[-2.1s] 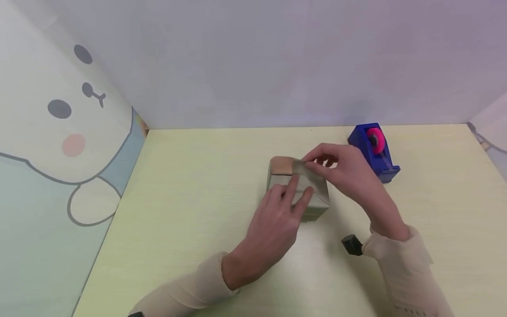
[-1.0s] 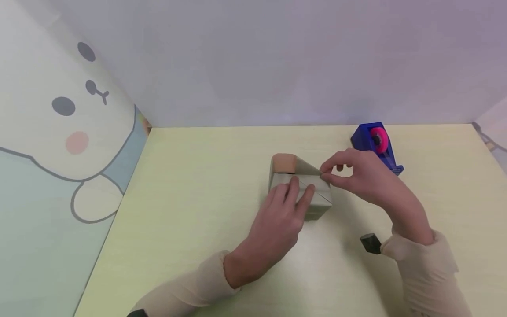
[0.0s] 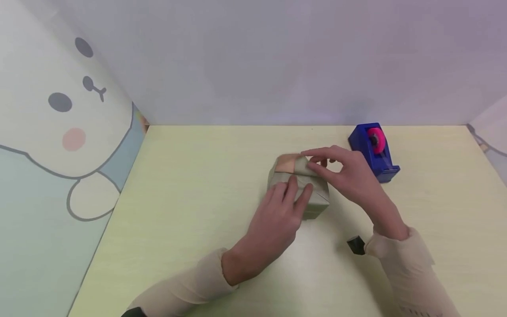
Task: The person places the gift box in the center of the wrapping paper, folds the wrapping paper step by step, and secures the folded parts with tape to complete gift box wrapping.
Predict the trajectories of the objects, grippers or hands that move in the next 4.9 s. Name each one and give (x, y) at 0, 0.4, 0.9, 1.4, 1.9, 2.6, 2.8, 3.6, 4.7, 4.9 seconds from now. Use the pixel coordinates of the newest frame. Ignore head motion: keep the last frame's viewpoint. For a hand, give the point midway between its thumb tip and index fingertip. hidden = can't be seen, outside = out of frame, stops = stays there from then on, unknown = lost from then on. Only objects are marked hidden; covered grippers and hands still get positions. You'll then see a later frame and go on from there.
left hand: (303, 198) (303, 198) (304, 197) (304, 197) (300, 197) (276, 185) (280, 188) (298, 196) (291, 189) (275, 170)
right hand: (309, 162) (321, 173) (297, 153) (330, 190) (326, 185) (325, 186) (325, 185) (325, 185) (302, 175) (302, 175)

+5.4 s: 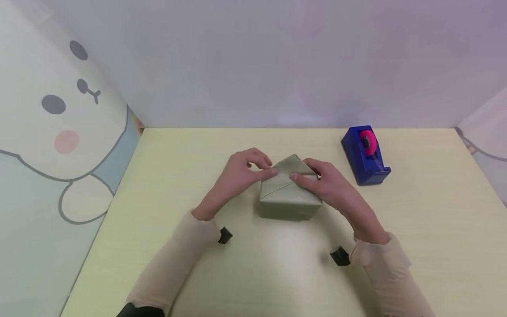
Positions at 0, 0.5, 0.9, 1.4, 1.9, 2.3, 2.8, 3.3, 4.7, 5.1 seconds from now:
left hand: (274, 174) (263, 187) (258, 198) (261, 195) (265, 185) (286, 182) stops
right hand: (294, 176) (296, 177) (295, 177) (295, 176) (294, 178) (293, 178) (294, 174) (297, 163) (300, 163) (299, 177)

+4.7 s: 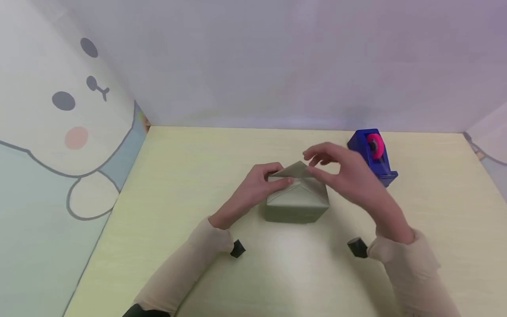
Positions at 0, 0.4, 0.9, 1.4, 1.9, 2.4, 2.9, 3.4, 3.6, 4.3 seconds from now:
left hand: (293, 183) (294, 182) (289, 195) (290, 199) (290, 206) (291, 208) (291, 203) stops
right hand: (308, 164) (306, 178) (307, 180) (306, 193) (304, 204) (306, 209) (308, 207) (304, 172) (279, 178) unknown

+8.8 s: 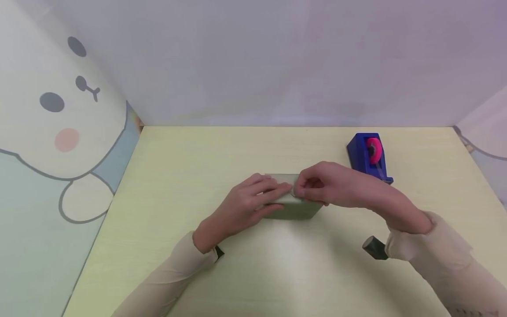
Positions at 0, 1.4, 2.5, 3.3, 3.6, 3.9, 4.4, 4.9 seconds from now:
gift box in green wrapping paper: (292, 195) (292, 195) (294, 196) (287, 176) (289, 158) (284, 159) stops
left hand: (288, 202) (288, 203) (287, 202) (263, 177) (263, 180) (264, 176) (277, 184) (288, 200)
right hand: (303, 200) (308, 203) (320, 201) (309, 165) (311, 162) (305, 166) (306, 145) (302, 141)

